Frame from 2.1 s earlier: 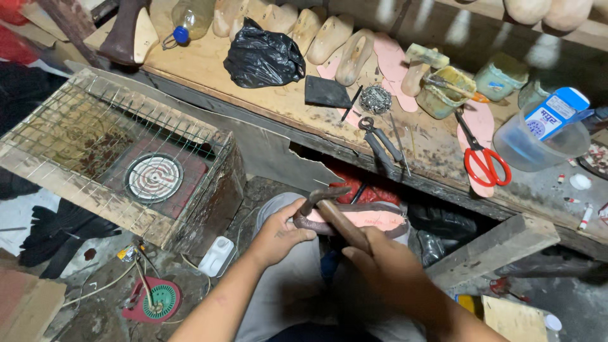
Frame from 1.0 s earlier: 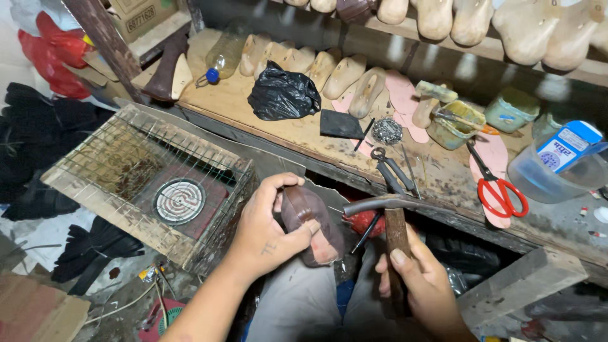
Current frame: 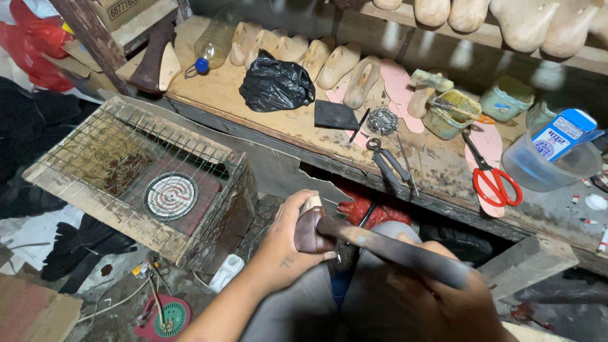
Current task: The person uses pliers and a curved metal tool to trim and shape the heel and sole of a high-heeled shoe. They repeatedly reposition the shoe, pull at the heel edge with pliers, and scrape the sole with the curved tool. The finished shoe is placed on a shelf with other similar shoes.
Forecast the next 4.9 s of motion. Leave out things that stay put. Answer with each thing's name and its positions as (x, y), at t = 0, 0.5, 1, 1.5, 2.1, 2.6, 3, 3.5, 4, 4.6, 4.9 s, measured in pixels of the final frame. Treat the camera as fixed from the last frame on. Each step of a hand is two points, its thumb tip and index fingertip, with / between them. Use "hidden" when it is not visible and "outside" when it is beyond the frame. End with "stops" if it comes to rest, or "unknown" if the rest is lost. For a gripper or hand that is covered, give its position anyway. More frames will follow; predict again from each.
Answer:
brown shoe on wooden last: (313, 230) (317, 238) (318, 238) (316, 283) (307, 302) (290, 252) (291, 253) (327, 236) (336, 231) (350, 239) (353, 238)
wooden-handled cobbler's hammer: (404, 264) (411, 255) (366, 219) (373, 232) (357, 251) (353, 241) (382, 279) (367, 234) (343, 248) (408, 255) (402, 271)
left hand: (331, 257)/(310, 193) (334, 263)/(314, 198) (309, 267)/(312, 203) (310, 226)/(331, 236) (316, 274)/(333, 253) (241, 212)/(255, 206) (245, 204)/(255, 216) (291, 201)/(298, 218) (301, 201)/(300, 218) (331, 247)/(328, 227) (340, 241)/(329, 224)
right hand: (388, 276)/(389, 248) (400, 277)/(397, 241) (342, 235)/(338, 213) (337, 254)/(338, 234) (331, 281)/(325, 259) (338, 261)/(339, 237) (328, 277)/(334, 240) (371, 259)/(373, 225) (349, 273)/(349, 242) (410, 279)/(421, 247) (409, 290)/(419, 261)

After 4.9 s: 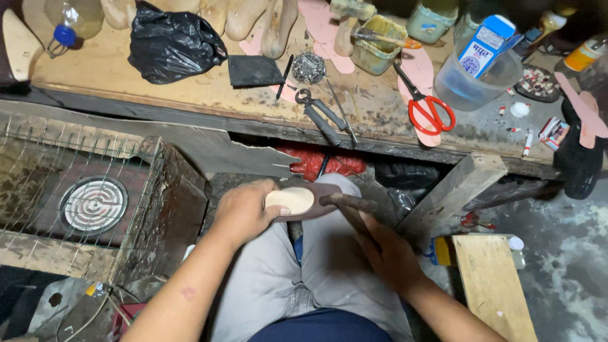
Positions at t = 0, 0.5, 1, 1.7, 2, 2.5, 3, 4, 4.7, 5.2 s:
brown shoe on wooden last: (299, 201) (301, 204) (299, 205) (299, 206) (298, 225) (294, 211) (296, 212) (279, 215) (259, 218) (216, 216)
wooden-handled cobbler's hammer: (355, 219) (340, 192) (357, 202) (372, 213) (380, 208) (355, 210) (391, 213) (306, 223) (301, 213) (305, 201)
left hand: (286, 208)/(271, 193) (286, 218)/(273, 201) (285, 217)/(269, 205) (288, 217)/(270, 204) (290, 269)/(280, 197) (279, 247)/(272, 193) (281, 248)/(274, 196) (274, 237)/(250, 215) (250, 224)/(234, 205) (235, 228)/(209, 183)
right hand: (365, 235)/(370, 205) (349, 213)/(348, 181) (365, 225)/(369, 195) (378, 233)/(382, 204) (385, 233)/(388, 197) (361, 229)/(365, 204) (385, 231)/(391, 210) (320, 246)/(313, 218) (312, 236)/(309, 202) (315, 229)/(310, 183)

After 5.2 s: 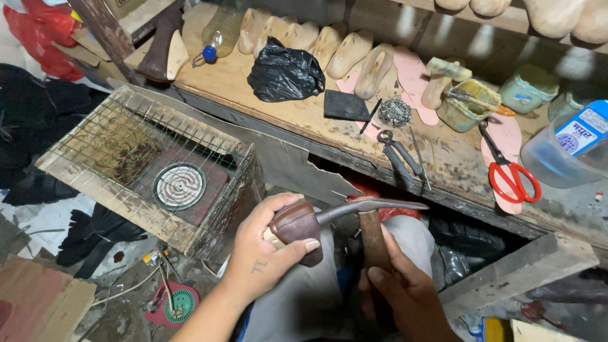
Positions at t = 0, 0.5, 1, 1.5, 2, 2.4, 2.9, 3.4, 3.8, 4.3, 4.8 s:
brown shoe on wooden last: (297, 230) (293, 231) (286, 237) (291, 233) (288, 240) (293, 233) (310, 249) (318, 240) (315, 256) (322, 261) (304, 226)
wooden-handled cobbler's hammer: (373, 239) (368, 237) (386, 239) (387, 237) (367, 240) (390, 236) (374, 249) (383, 220) (372, 212) (367, 222) (368, 211)
left hand: (311, 246)/(298, 200) (290, 241)/(296, 194) (277, 201)/(282, 207) (294, 206)/(293, 205) (285, 215)/(284, 205) (274, 183)/(296, 192) (299, 194)/(319, 202) (336, 243)/(305, 217) (331, 276)/(326, 237) (327, 279)/(328, 241) (293, 219)/(295, 195)
right hand: (379, 269)/(380, 223) (368, 264)/(371, 224) (378, 276)/(383, 225) (380, 269)/(386, 223) (366, 269)/(369, 235) (385, 269)/(395, 224) (392, 283)/(390, 246) (350, 257)/(358, 232) (347, 248)/(350, 213) (334, 249)/(341, 225) (343, 237)/(341, 215)

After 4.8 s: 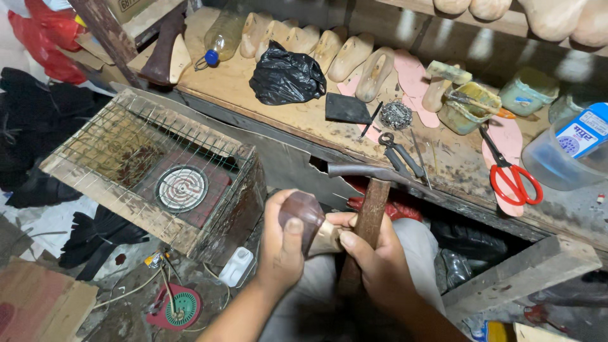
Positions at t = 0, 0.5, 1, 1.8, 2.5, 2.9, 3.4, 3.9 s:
brown shoe on wooden last: (308, 226) (324, 277) (312, 280) (287, 277) (347, 240) (360, 236) (360, 236) (347, 230)
wooden-handled cobbler's hammer: (371, 211) (353, 204) (337, 219) (344, 274) (420, 247) (425, 254) (409, 230) (420, 249)
left hand: (298, 218)/(299, 195) (322, 243)/(347, 228) (301, 230)/(327, 230) (250, 213)/(289, 227) (333, 228)/(326, 216) (343, 251)/(344, 217) (343, 253)/(346, 219) (355, 225)/(331, 217)
right hand: (347, 237)/(344, 215) (341, 227)/(327, 215) (330, 239)/(326, 223) (340, 289)/(345, 276) (418, 269)/(428, 239) (423, 278)/(433, 246) (408, 253)/(413, 222) (410, 263)/(412, 239)

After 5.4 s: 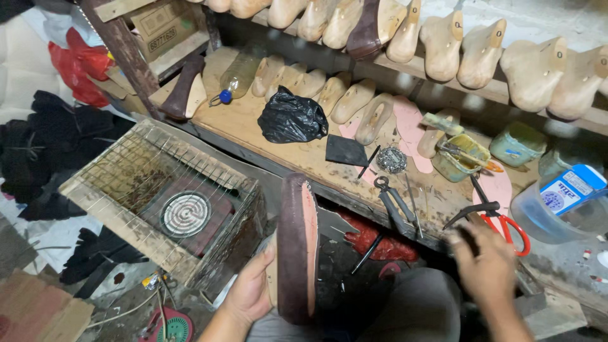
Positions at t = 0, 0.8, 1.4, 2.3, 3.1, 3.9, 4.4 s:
brown shoe on wooden last: (294, 249) (273, 222) (269, 225) (300, 240) (279, 209) (296, 220) (307, 195)
wooden-handled cobbler's hammer: (478, 228) (499, 245) stops
gray-handled pincer pliers: (393, 202) (391, 198) (437, 177) (323, 287) (365, 215) (396, 196) (396, 196)
left hand: (272, 247)/(295, 239) (276, 216)/(276, 196) (260, 210)/(263, 186) (290, 212)/(309, 217) (281, 192)/(280, 181) (273, 189)/(297, 177) (279, 186)/(328, 197)
right hand: (453, 237)/(467, 225) (370, 235)/(381, 211) (433, 197)/(439, 185) (323, 270)/(304, 274) (361, 221)/(359, 224) (355, 228)/(337, 231) (321, 278)/(338, 212)

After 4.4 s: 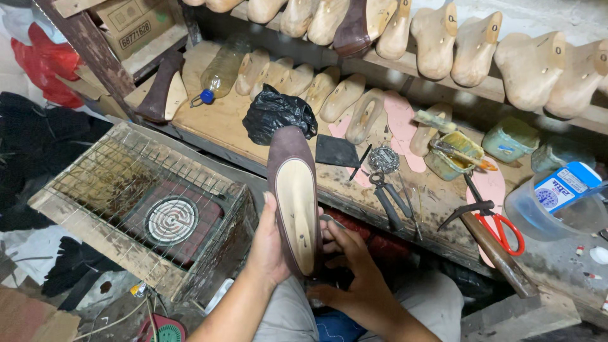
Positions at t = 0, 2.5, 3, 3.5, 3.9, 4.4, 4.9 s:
brown shoe on wooden last: (295, 201) (428, 47) stops
gray-handled pincer pliers: (389, 198) (389, 198) (389, 198) (389, 198) (389, 198) (388, 192) (343, 216)
brown shoe on wooden last: (162, 89) (162, 89) (164, 88) (151, 84) (210, 185) (259, 235) (274, 239)
left hand: (263, 195)/(316, 206) (180, 100)/(176, 93) (153, 83)/(138, 104) (132, 76)/(112, 91) (187, 194)/(176, 153) (239, 226)/(254, 191) (271, 231)/(273, 191)
right hand: (310, 296)/(327, 223) (364, 277)/(365, 269) unknown

